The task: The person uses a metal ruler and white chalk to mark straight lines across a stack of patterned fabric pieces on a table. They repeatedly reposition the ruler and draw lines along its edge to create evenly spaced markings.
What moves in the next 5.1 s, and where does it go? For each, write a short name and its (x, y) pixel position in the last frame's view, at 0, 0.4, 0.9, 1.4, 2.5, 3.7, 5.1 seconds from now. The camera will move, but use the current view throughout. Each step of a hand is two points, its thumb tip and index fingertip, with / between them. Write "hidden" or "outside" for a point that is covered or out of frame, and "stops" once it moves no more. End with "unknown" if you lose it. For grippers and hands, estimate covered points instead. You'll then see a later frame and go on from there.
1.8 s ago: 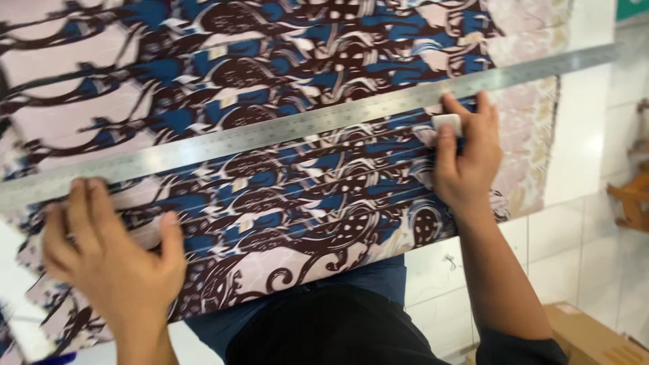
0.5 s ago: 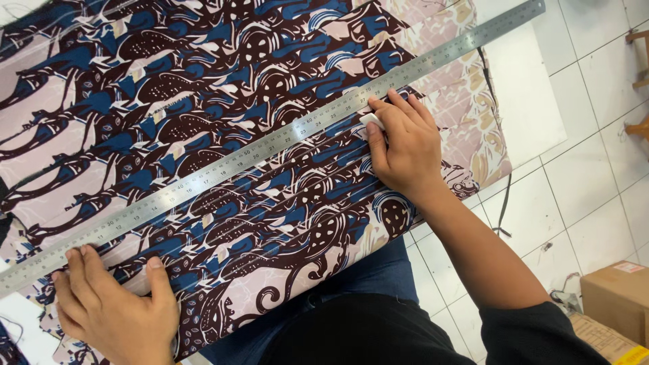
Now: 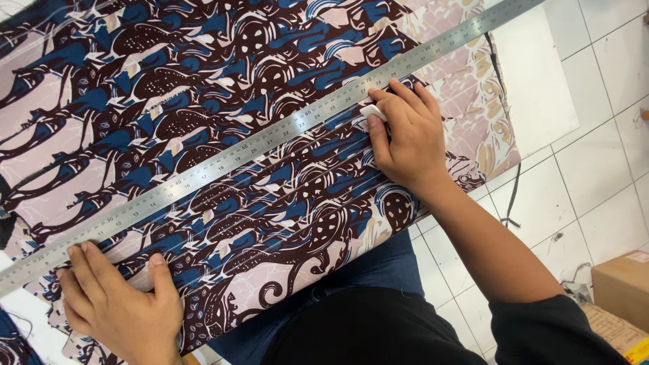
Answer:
long metal ruler: (233, 157) (243, 150) (247, 148) (247, 149) (212, 150) (226, 147) (231, 139)
white tailor's chalk: (372, 113) (372, 111) (374, 112) (373, 111) (360, 110) (362, 105) (357, 96)
left hand: (157, 256)/(85, 252) (156, 255)/(88, 253) (157, 253)/(87, 251) (157, 254)/(90, 251) (128, 257)/(47, 243) (139, 254)/(64, 244) (283, 195)/(225, 155)
right hand: (373, 115)/(376, 105) (370, 113)/(375, 103) (371, 115)/(374, 98) (373, 114)/(375, 99) (364, 114)/(355, 95) (361, 107)/(359, 91) (358, 102)/(358, 83)

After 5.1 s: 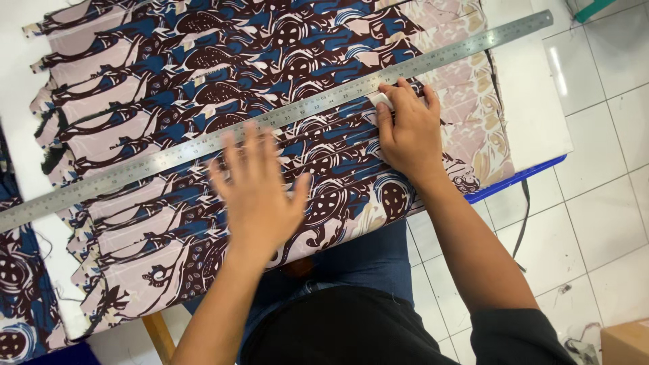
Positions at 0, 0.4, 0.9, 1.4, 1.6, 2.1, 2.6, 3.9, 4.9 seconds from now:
long metal ruler: (269, 122) (262, 114) (250, 115) (244, 115) (236, 114) (215, 109) (218, 115) (271, 113) (272, 125)
white tailor's chalk: (380, 100) (376, 92) (318, 84) (295, 80) (256, 91) (125, 124) (27, 140) (383, 99) (383, 103)
left hand: (303, 174)/(262, 132) (320, 154)/(279, 113) (318, 154)/(279, 110) (318, 151)/(277, 108) (316, 149)/(272, 105) (309, 152)/(286, 122) (307, 150)/(272, 106) (184, 187)/(149, 164) (186, 204)/(155, 188)
right hand: (380, 105)/(382, 91) (381, 98)/(379, 83) (313, 88)/(319, 81) (297, 84)/(297, 69) (261, 95)/(255, 79) (130, 130)/(124, 118) (38, 150)/(36, 136) (383, 97)/(383, 82) (382, 104)/(385, 97)

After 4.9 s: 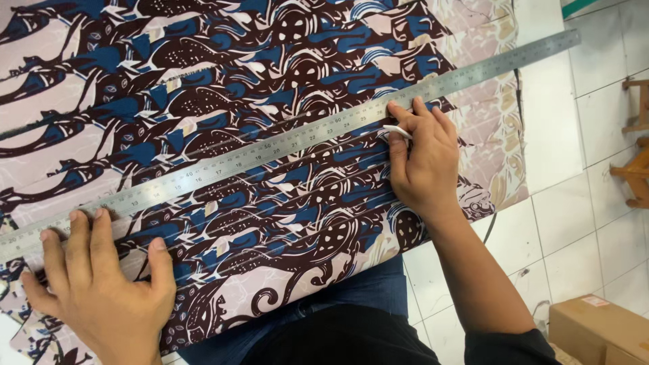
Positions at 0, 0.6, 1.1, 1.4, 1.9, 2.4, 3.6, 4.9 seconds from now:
long metal ruler: (264, 151) (271, 138) (279, 135) (270, 137) (258, 130) (269, 127) (277, 131) (268, 124)
white tailor's chalk: (396, 131) (393, 127) (393, 129) (393, 129) (388, 121) (394, 123) (397, 125) (316, 91)
left hand: (151, 246)/(106, 228) (155, 235)/(95, 206) (159, 235)/(93, 204) (160, 239)/(95, 207) (334, 216)/(300, 165) (357, 183)/(322, 128) (361, 178)/(326, 122) (362, 173)/(324, 113)
right hand: (395, 132)/(400, 125) (390, 127)/(395, 123) (392, 130)/(395, 108) (393, 129)/(395, 100) (386, 125)/(391, 108) (391, 125)/(398, 115) (397, 127)/(401, 107) (322, 92)/(319, 82)

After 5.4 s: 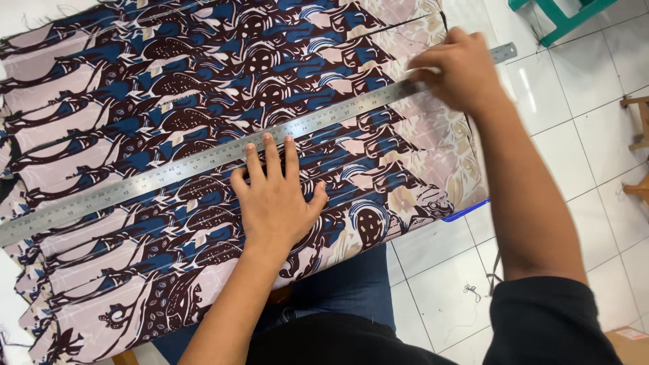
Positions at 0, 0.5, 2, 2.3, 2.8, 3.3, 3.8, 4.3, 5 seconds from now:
long metal ruler: (248, 145) (257, 144) (240, 153) (243, 152) (240, 153) (235, 151) (213, 156) (216, 155) (240, 144)
white tailor's chalk: (393, 81) (500, 48) (348, 138) (348, 138) (347, 137) (347, 136) (350, 139) (346, 138) (344, 130)
left hand: (319, 183)/(285, 138) (321, 183)/(288, 139) (136, 243)/(67, 233) (135, 245)/(67, 235) (133, 245)/(64, 235) (129, 237)/(55, 223) (118, 233)/(55, 210) (117, 234)/(53, 212) (214, 206)/(169, 171)
right hand: (414, 76)/(415, 71) (500, 45)/(503, 41) (347, 142)/(347, 122) (346, 141)/(345, 120) (347, 140)/(346, 119) (348, 142)/(346, 118) (349, 143)/(349, 130) (345, 140)/(343, 120) (343, 133)/(343, 116)

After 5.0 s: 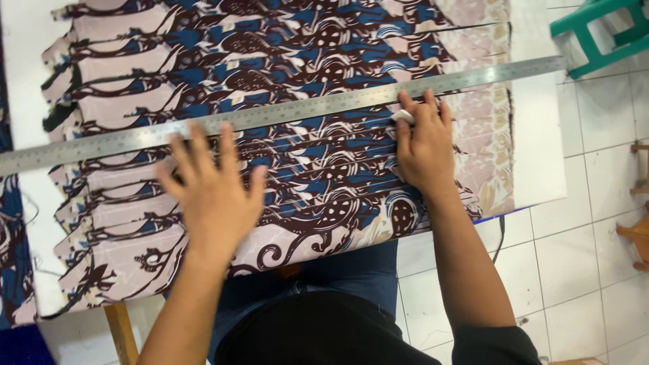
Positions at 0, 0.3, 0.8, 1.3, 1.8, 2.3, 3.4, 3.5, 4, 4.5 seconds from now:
long metal ruler: (294, 112) (292, 110) (290, 108) (287, 101) (275, 98) (260, 99) (235, 104) (240, 100) (262, 93) (283, 102)
white tailor's chalk: (403, 116) (400, 114) (403, 109) (356, 74) (321, 76) (294, 79) (114, 100) (92, 102) (202, 60) (268, 92)
left hand: (262, 169)/(223, 125) (340, 158)/(320, 113) (343, 149)/(327, 106) (340, 145)/(326, 99) (337, 148)/(320, 98) (323, 150)/(287, 95) (215, 152)/(176, 121) (215, 153)/(175, 119) (221, 151)/(176, 113) (237, 129)/(152, 129)
right hand: (401, 118)/(405, 102) (398, 116)/(401, 97) (401, 114)/(405, 94) (359, 73)/(357, 69) (328, 79)/(321, 73) (295, 84)/(295, 74) (121, 104)/(115, 92) (103, 111)/(97, 98) (210, 70)/(200, 50) (283, 92)/(268, 84)

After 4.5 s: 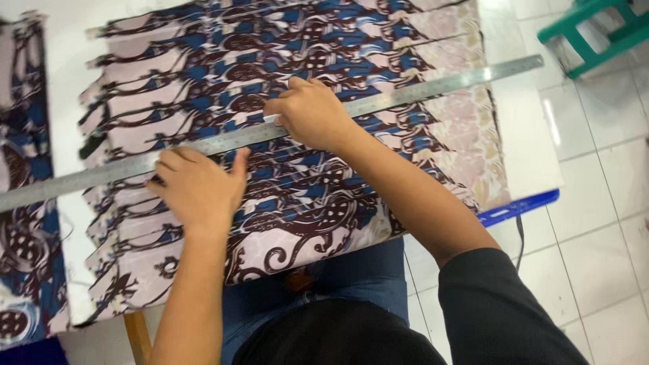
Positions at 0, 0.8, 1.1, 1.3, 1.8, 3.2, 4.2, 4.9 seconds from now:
long metal ruler: (284, 127) (285, 140) (287, 136) (289, 137) (289, 130) (292, 119) (277, 121) (284, 131)
white tailor's chalk: (271, 119) (502, 79) (521, 82) (432, 119) (418, 116) (425, 108) hidden (424, 116)
left hand: (245, 151)/(175, 154) (250, 160)/(179, 168) (240, 176)/(176, 162) (232, 183)/(174, 169) (226, 184)/(180, 162) (218, 174)/(176, 147) (221, 171)/(184, 144) (215, 169)/(185, 149)
right hand: (283, 118)/(271, 113) (500, 80)/(496, 79) (515, 88)/(526, 74) (435, 123)/(435, 100) (419, 119)/(418, 110) (423, 109)/(423, 98) unknown

